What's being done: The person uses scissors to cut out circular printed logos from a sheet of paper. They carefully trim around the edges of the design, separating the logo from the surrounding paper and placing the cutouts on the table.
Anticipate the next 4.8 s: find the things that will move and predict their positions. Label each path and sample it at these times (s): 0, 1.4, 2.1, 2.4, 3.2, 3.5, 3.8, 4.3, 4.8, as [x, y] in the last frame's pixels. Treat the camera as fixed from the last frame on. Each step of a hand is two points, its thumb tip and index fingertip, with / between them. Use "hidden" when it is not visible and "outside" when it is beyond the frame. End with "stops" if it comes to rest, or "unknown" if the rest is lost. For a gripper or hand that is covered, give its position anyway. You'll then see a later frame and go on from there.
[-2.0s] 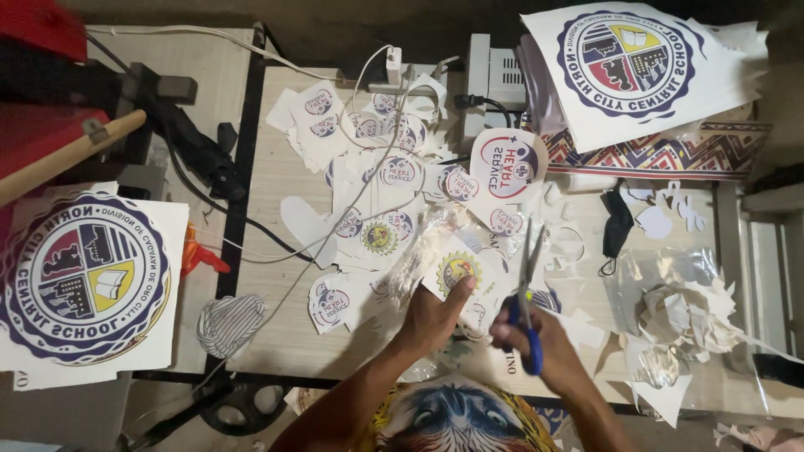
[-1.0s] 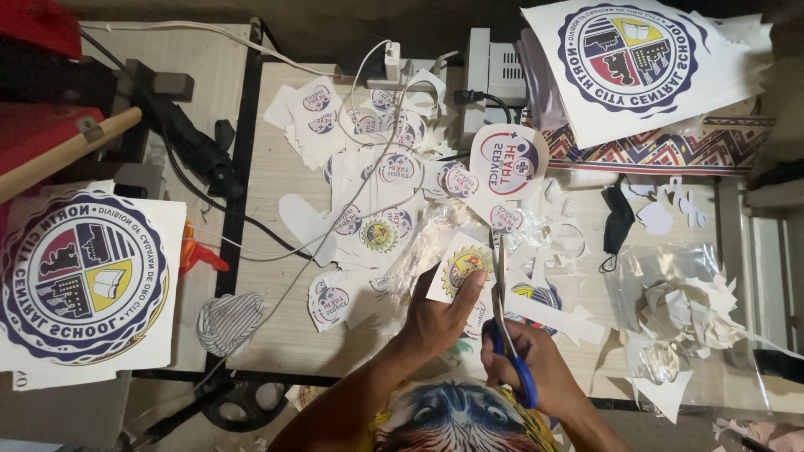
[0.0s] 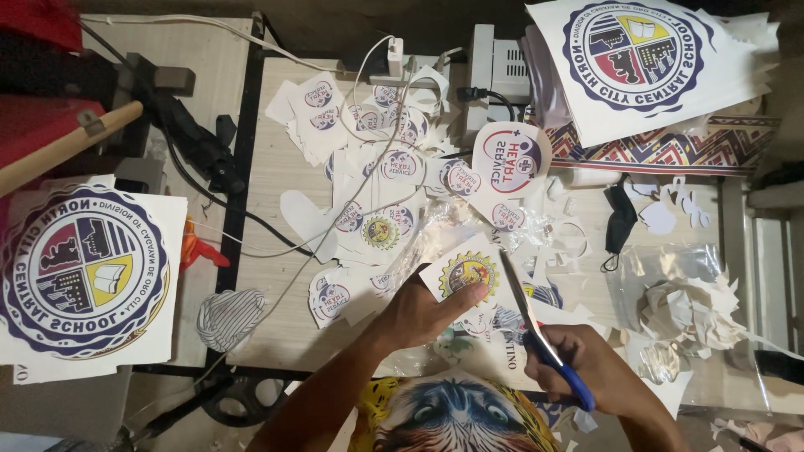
blue-handled scissors: [529, 320] [524, 321] [547, 332] [517, 308] [504, 307] [507, 307] [512, 313] [521, 314] [543, 323]
paper with yellow gear logo: [469, 277] [471, 300] [460, 310] [470, 256] [472, 272] [473, 272] [471, 272] [472, 276] [474, 282]
left hand: [481, 290]/[481, 277] [479, 315]/[483, 300] [467, 329]/[474, 303] [487, 326]/[494, 301] [480, 280]/[480, 296] [481, 279]/[480, 299] [479, 281]/[475, 307] [476, 285]/[470, 318] [477, 296]/[468, 319]
right hand: [530, 374]/[537, 372] [536, 381]/[544, 373] [564, 380]/[577, 373] [504, 357]/[511, 356] [484, 356]/[482, 342] [492, 356]/[496, 353] [501, 359]/[506, 356] [513, 362]/[520, 360] [547, 365]/[572, 370]

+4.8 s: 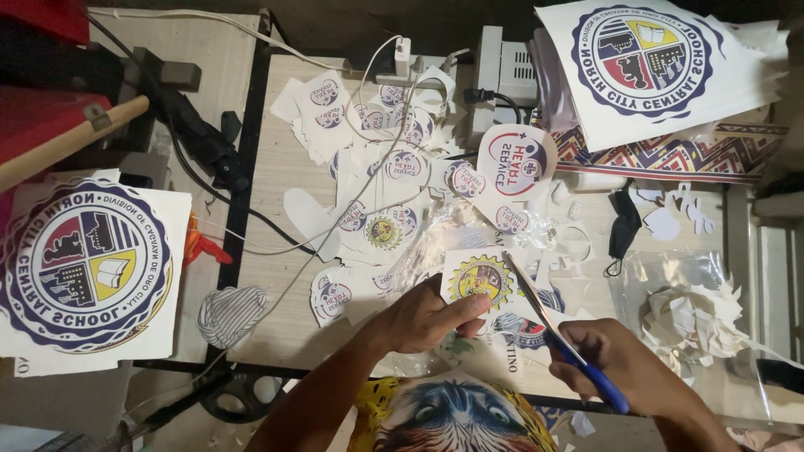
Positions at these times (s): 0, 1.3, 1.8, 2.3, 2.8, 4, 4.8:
blue-handled scissors: [548, 326] [509, 316] [522, 321] [540, 331] [504, 320] [519, 326] [540, 335]
paper with yellow gear logo: [481, 284] [478, 280] [473, 282] [471, 288] [455, 259] [468, 285] [466, 298]
left hand: [484, 298]/[474, 320] [490, 281]/[482, 311] [484, 285]/[475, 312] [481, 295]/[475, 315] [483, 282]/[486, 282] [480, 293]/[469, 315] [477, 307]/[463, 331]
right hand: [551, 369]/[577, 374] [495, 367]/[498, 360] [518, 366]/[521, 368] [549, 381]/[566, 377] [492, 363]/[500, 362] [515, 370]/[520, 370] [549, 379]/[568, 383]

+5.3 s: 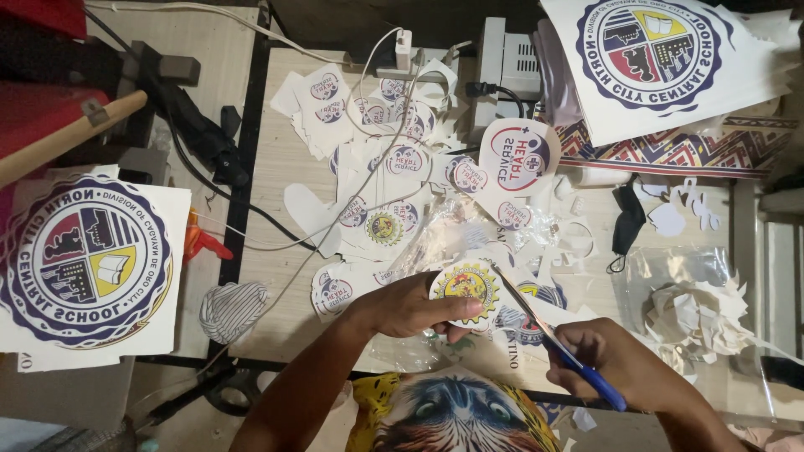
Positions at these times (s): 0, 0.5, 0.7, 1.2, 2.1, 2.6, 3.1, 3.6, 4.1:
blue-handled scissors: [544, 329] [544, 327] [550, 284] [511, 284] [534, 296] [535, 294] [529, 295] [532, 285] [538, 272]
paper with yellow gear logo: [466, 294] [465, 294] [482, 313] [390, 237] [388, 223] stops
paper with yellow gear logo: hidden [485, 271] [485, 271] [485, 271] [485, 271] [485, 271] [485, 271] [477, 253] [486, 298]
left hand: [478, 305]/[462, 330] [476, 308]/[461, 330] [491, 328]/[484, 336] [393, 248]/[393, 246] [463, 269]/[476, 247] [454, 300]/[452, 296] [473, 279]/[468, 263] [463, 270]/[457, 266] [484, 306]/[480, 319]
right hand: [554, 376]/[576, 377] [545, 368]/[569, 369] [527, 344]/[525, 322] [487, 307]/[494, 303] [512, 318]/[516, 318] [513, 317]/[517, 317] [506, 317]/[512, 320] [501, 309]/[506, 307] [501, 308]/[510, 291]

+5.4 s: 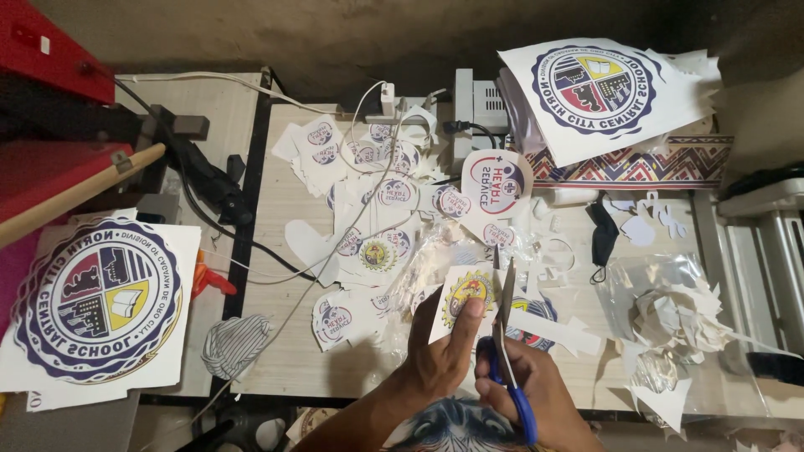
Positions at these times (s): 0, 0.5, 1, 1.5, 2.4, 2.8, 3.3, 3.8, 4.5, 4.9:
blue-handled scissors: [499, 334] [513, 338] [531, 342] [512, 341] [526, 343] [542, 348] [492, 338] [497, 328] [514, 336] [529, 341]
paper with yellow gear logo: [470, 299] [466, 294] [467, 294] [468, 294] [472, 303] [471, 310] [456, 282] [465, 293] [463, 296] [464, 301]
left hand: [477, 302]/[485, 306] [471, 299]/[477, 294] [466, 305]/[471, 303] [466, 290]/[474, 291] [474, 301]/[473, 311] [471, 307]/[479, 304] [459, 298]/[463, 284] [469, 289]/[472, 298] [454, 320]/[473, 295] [454, 322]/[476, 298]
right hand: [479, 386]/[482, 374] [500, 384]/[508, 382] [530, 386]/[542, 392] [504, 397]/[511, 391] [527, 390]/[536, 391] [547, 392]/[563, 391] [480, 385]/[487, 382] [482, 378]/[488, 373] [512, 380]/[521, 383] [532, 388]/[548, 388]

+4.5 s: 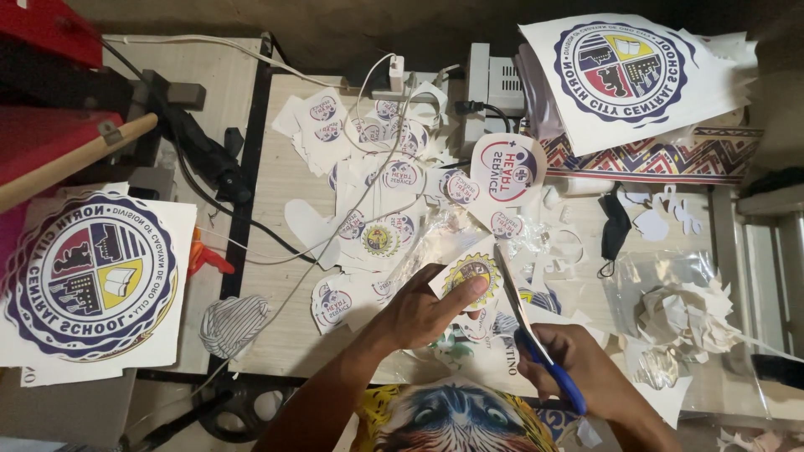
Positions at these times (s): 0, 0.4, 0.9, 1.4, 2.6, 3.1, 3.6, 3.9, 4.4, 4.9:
blue-handled scissors: [521, 321] [536, 327] [523, 319] [504, 316] [538, 330] [525, 320] [503, 330] [518, 327] [523, 326] [545, 334]
paper with yellow gear logo: [471, 280] [472, 285] [474, 260] [475, 279] [472, 292] [458, 265] [456, 278] [468, 299] [470, 304] [468, 306]
left hand: [461, 303]/[483, 280] [461, 305]/[486, 282] [486, 288]/[491, 284] [482, 277]/[482, 287] [473, 309]/[485, 291] [477, 287]/[481, 276] [463, 283]/[472, 278] [476, 308]/[484, 305] [473, 315]/[479, 309] [467, 325]/[465, 325]
right hand: [516, 366]/[525, 369] [537, 374]/[554, 375] [516, 369]/[518, 367] [487, 366]/[493, 357] [548, 373]/[571, 375] [516, 365]/[528, 366] [501, 391]/[510, 379] [513, 382]/[518, 369] [537, 384]/[538, 373] [562, 376]/[572, 377]

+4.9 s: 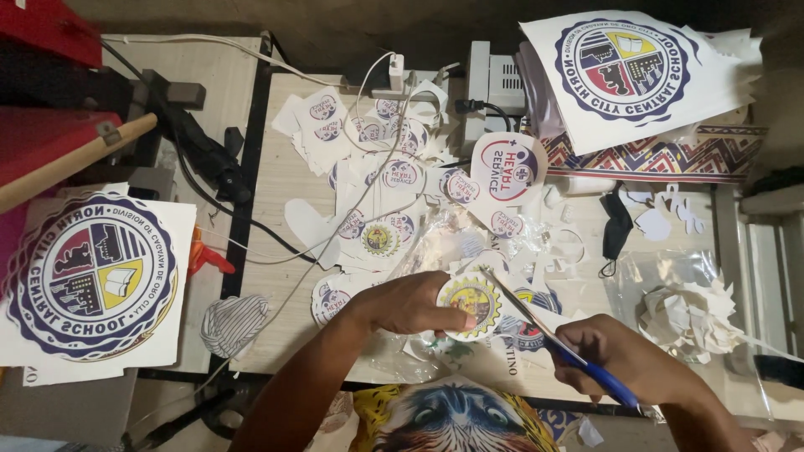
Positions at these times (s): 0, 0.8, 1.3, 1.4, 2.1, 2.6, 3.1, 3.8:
blue-handled scissors: [548, 333] [501, 314] [514, 320] [518, 321] [539, 334] [545, 332] [534, 281] [541, 292]
paper with yellow gear logo: [470, 305] [472, 281] [472, 283] [472, 285] [470, 291] [468, 293] [478, 306] [373, 241]
left hand: [469, 324]/[467, 324] [478, 281]/[478, 296] [478, 285]/[477, 304] [479, 286]/[474, 310] [474, 310]/[478, 307] [475, 301]/[475, 315] [473, 305]/[474, 301] [418, 259]/[412, 246]
right hand: [564, 375]/[574, 376] [485, 364]/[490, 355] [509, 368]/[511, 365] [513, 369]/[516, 366] [547, 384]/[563, 381] [555, 370]/[549, 375] [499, 316]/[507, 307] [517, 318]/[519, 314]

